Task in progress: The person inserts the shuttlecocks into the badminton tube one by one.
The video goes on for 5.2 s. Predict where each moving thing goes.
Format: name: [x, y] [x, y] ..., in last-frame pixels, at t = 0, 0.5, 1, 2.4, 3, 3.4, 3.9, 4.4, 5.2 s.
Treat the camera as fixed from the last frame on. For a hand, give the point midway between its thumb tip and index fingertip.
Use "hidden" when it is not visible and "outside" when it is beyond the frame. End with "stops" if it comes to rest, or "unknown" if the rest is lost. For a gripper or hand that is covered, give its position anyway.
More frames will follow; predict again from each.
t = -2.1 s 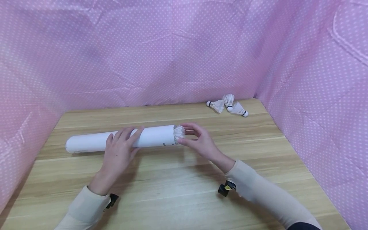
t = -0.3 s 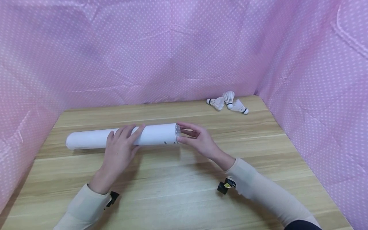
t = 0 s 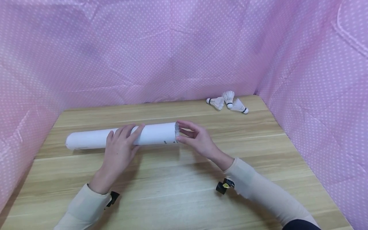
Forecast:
white feather shuttlecock: [216, 103] [216, 103] [216, 103] [216, 103] [209, 107] [201, 109] [192, 111] [194, 110] [197, 108]
right hand: [175, 131] [174, 129] [173, 130] [219, 103] [212, 104] [202, 107] [192, 112] [199, 116] [201, 113]

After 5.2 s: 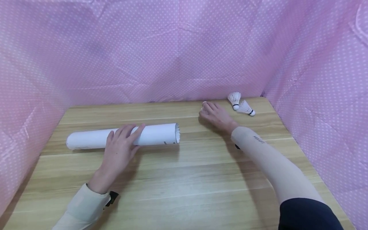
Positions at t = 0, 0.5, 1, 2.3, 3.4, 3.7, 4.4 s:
white feather shuttlecock: [204, 109] [208, 107] hidden [187, 133] [181, 135] stops

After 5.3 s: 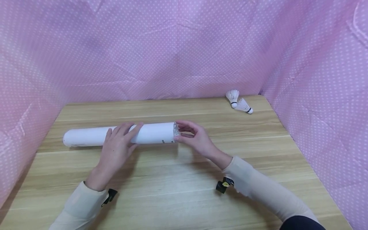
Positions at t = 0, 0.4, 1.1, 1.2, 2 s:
right hand: [174, 131] [175, 129] [173, 129] [173, 129] [182, 126]

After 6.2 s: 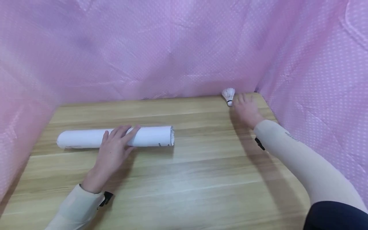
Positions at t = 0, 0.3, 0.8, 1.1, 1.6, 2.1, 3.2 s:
right hand: [237, 108] [236, 112] [239, 117] [242, 117] [247, 114] [252, 111] [250, 110]

